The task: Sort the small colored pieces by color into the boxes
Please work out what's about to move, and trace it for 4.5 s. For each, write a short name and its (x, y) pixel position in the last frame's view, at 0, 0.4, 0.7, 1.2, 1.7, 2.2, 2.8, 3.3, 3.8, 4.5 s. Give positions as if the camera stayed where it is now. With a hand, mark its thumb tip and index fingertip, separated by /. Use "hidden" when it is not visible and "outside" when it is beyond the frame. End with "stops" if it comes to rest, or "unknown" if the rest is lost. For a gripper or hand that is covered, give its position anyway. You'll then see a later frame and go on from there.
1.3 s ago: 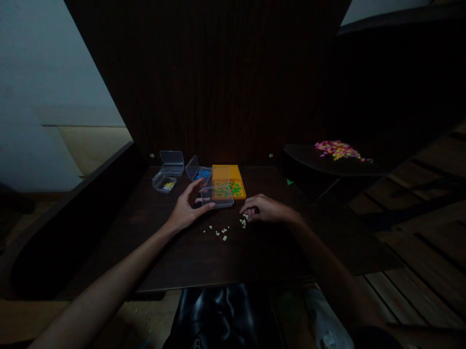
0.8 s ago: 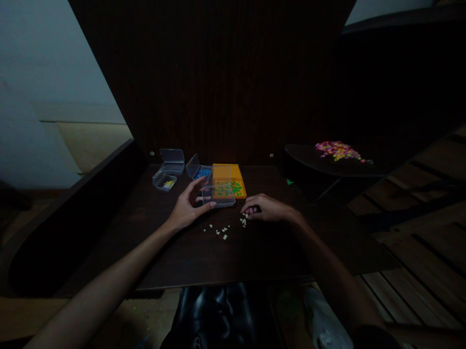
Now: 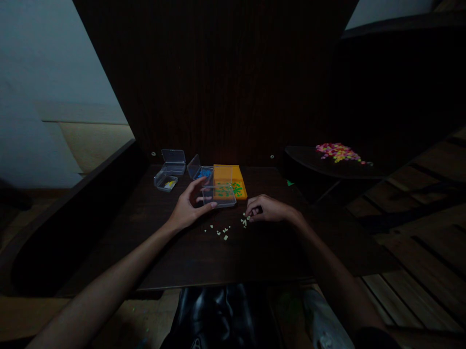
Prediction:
clear plastic box with hinged lid: (219, 196) (219, 196) (219, 197) (219, 196) (220, 197) (220, 197) (221, 197) (226, 202) (232, 205) (225, 196)
small pale yellow piece: hidden hidden hidden hidden hidden hidden hidden (246, 206) (240, 207) (230, 195)
left hand: (215, 204)/(208, 178) (216, 205)/(207, 179) (216, 204)/(207, 179) (216, 205)/(207, 179) (216, 205)/(208, 180) (217, 206)/(209, 181) (217, 205)/(209, 181) (225, 212)/(217, 186) (231, 219)/(224, 189) (223, 205)/(215, 185)
right hand: (249, 221)/(245, 219) (250, 220)/(247, 219) (248, 214)/(246, 216) (250, 211)/(247, 211) (249, 223)/(246, 219) (249, 221)/(246, 221) (250, 220)/(247, 219) (245, 208)/(245, 206) (241, 210)/(239, 207) (247, 216)/(244, 214)

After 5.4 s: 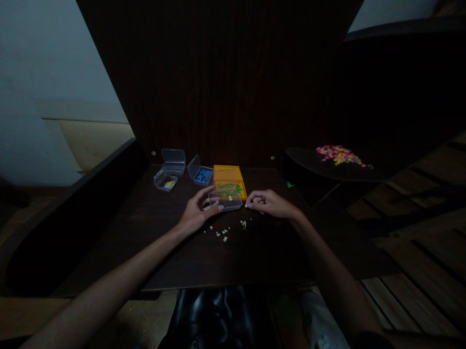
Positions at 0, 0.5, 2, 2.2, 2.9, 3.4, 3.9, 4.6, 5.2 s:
clear plastic box with hinged lid: (225, 199) (230, 204) (231, 204) (233, 206) (233, 205) (230, 202) (223, 198) stops
small pale yellow piece: (230, 198) (236, 208) hidden hidden hidden hidden hidden hidden hidden
left hand: (223, 208)/(217, 188) (229, 217)/(225, 197) (229, 216)/(224, 196) (231, 218)/(227, 198) (231, 217)/(226, 197) (227, 213)/(223, 192) (222, 208)/(217, 189) stops
right hand: (247, 206)/(247, 207) (244, 207)/(241, 207) (241, 203)/(241, 206) (236, 205)/(235, 207) (243, 197)/(240, 198) (240, 204)/(239, 201) (247, 221)/(246, 221) (245, 226)/(243, 224) (245, 227)/(242, 226)

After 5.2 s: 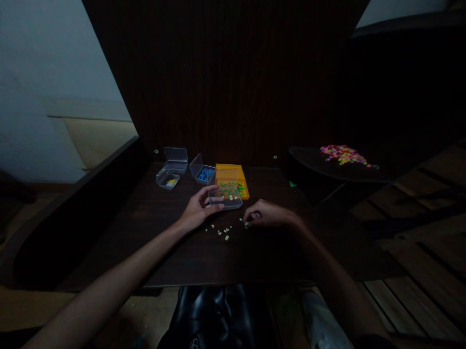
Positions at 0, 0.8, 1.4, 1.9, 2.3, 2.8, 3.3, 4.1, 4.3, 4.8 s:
right hand: (247, 226)/(244, 225) (248, 226)/(247, 225) (245, 223)/(244, 223) (248, 222)/(246, 222) (250, 221)/(249, 221) (253, 217)/(252, 220) (249, 217)/(250, 222) (249, 226)/(245, 225) (248, 224)/(245, 225) (246, 224)/(247, 222)

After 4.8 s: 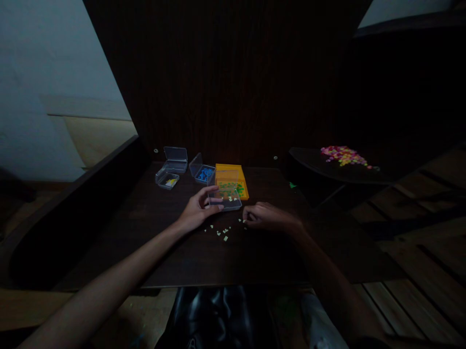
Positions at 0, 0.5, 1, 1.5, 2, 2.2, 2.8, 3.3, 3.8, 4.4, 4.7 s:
clear plastic box with hinged lid: (224, 199) (230, 204) (233, 207) (226, 201) (226, 201) (227, 200) (234, 208) stops
left hand: (223, 208)/(219, 189) (231, 217)/(228, 196) (233, 221)/(230, 199) (226, 210)/(221, 191) (226, 210)/(221, 191) (227, 210)/(222, 191) (233, 222)/(231, 199) stops
right hand: (245, 224)/(246, 223) (239, 213)/(237, 210) (233, 215)/(232, 212) (245, 222)/(242, 220) (243, 221)/(240, 223) (247, 216)/(246, 217) (238, 215)/(236, 215) (237, 212)/(235, 213) stops

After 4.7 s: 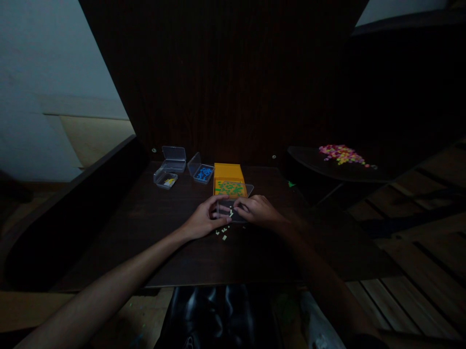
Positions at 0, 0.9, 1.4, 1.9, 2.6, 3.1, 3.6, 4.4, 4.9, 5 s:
left hand: (232, 221)/(230, 199) (231, 219)/(229, 198) (231, 219)/(229, 198) (231, 219)/(229, 197) (227, 213)/(223, 193) (231, 219)/(227, 197) (232, 221)/(229, 198) (228, 213)/(222, 193) stops
right hand: (237, 209)/(235, 209) (239, 207)/(236, 206) (238, 214)/(235, 214) (239, 208)/(234, 207) (245, 229)/(244, 229) (239, 207)/(237, 207) (236, 207)/(232, 208) (249, 217)/(247, 216) (246, 206)/(246, 208) (245, 202)/(246, 204)

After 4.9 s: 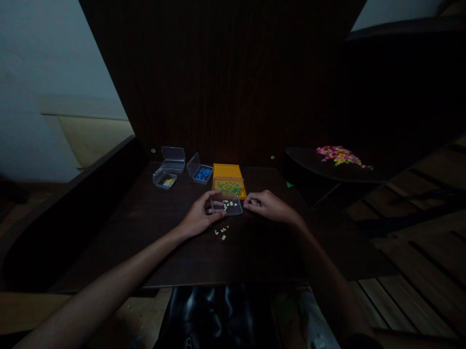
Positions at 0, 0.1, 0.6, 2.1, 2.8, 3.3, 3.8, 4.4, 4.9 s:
pale yellow square piece: (224, 238) (224, 238) (224, 238) (226, 216) (223, 209) hidden hidden hidden hidden
left hand: (227, 214)/(222, 194) (228, 215)/(223, 195) (229, 218)/(225, 197) (226, 212)/(222, 193) (231, 221)/(230, 199) (225, 210)/(219, 191) (225, 209)/(219, 191) (226, 210)/(221, 192) (228, 214)/(224, 194)
right hand: (245, 206)/(245, 208) (243, 202)/(244, 205) (239, 205)/(236, 205) (229, 219)/(227, 218) (228, 212)/(221, 210) (233, 228)/(230, 228) (232, 229)/(229, 229) (231, 229)/(229, 230) (231, 209)/(230, 209)

